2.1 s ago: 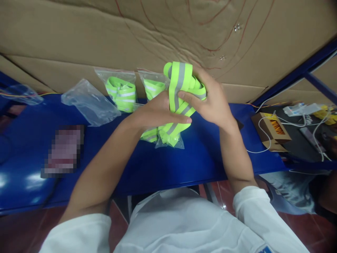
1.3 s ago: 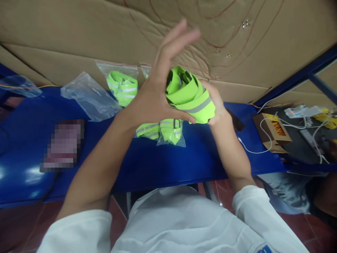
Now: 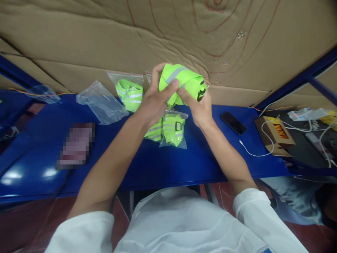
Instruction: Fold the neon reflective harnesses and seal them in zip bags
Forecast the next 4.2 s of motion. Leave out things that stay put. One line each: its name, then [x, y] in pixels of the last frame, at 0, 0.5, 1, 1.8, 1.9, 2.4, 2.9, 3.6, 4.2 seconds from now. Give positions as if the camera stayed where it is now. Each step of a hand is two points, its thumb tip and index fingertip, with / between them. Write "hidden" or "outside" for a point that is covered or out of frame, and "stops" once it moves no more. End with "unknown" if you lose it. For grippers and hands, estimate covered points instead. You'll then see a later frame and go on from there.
neon reflective harness: [182, 83] [210, 101] [193, 122] [197, 118] [196, 118] [197, 135] [199, 138] [195, 129] [192, 129]
clear zip bag: [102, 103] [102, 103] [108, 108] [152, 125] [151, 124] [153, 125] [161, 127] [159, 127] [156, 132]
left hand: [179, 74]/[176, 64] [101, 102]/[74, 93] [121, 97]/[108, 91] [178, 132]/[184, 108] [180, 133]/[184, 106] [179, 130]/[183, 107] [183, 143]/[198, 124] [186, 143]/[191, 114] [185, 141]/[186, 111]
right hand: [178, 90]/[180, 78] [208, 108]/[212, 100] [189, 129]/[193, 119] [199, 120]/[197, 114] [197, 123]/[195, 115] [198, 130]/[197, 122] [194, 135]/[193, 126] [198, 124]/[194, 120] [192, 131]/[196, 123]

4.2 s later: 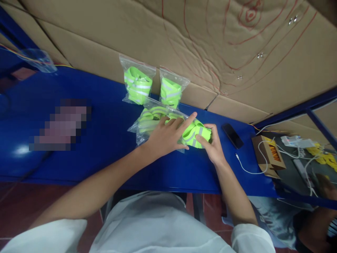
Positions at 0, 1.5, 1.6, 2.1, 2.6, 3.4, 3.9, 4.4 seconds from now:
neon reflective harness: [196, 134] [194, 143] [191, 143] [190, 143] [194, 143] [193, 144] [191, 146] [198, 147]
clear zip bag: [160, 129] [165, 133] [164, 133] [163, 134] [164, 134] [165, 136] [159, 137] [168, 153]
left hand: [185, 144]/[194, 114] [181, 145]/[188, 124] [180, 146]/[190, 125] [182, 146]/[189, 127] [181, 151]/[193, 126] [182, 148]/[191, 127] [187, 153]/[197, 119] [194, 143]/[185, 149]
right hand: [195, 136]/[201, 129] [194, 137]/[190, 135] [191, 137]/[187, 135] [188, 140]/[189, 136] [189, 147]/[191, 129] [186, 151]/[189, 136] [185, 150]/[185, 138] [198, 139]/[198, 133]

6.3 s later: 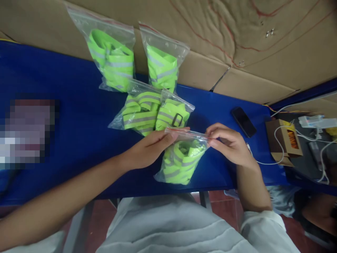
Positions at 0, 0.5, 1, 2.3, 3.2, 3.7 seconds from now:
neon reflective harness: [182, 161] [178, 158] [178, 159] [180, 164] [179, 168] [181, 172]
clear zip bag: [181, 156] [178, 153] [178, 154] [179, 158] [178, 162] [179, 168]
left hand: [181, 132]/[192, 134] [177, 126]/[184, 130] [177, 129]/[186, 129] [178, 131]/[186, 133] [182, 134]/[188, 137] [184, 140]/[190, 144]
right hand: [207, 144]/[208, 146] [205, 134]/[205, 139] [201, 136]/[200, 137] [197, 140]/[196, 141] [193, 144]/[193, 143] [189, 144]/[191, 144]

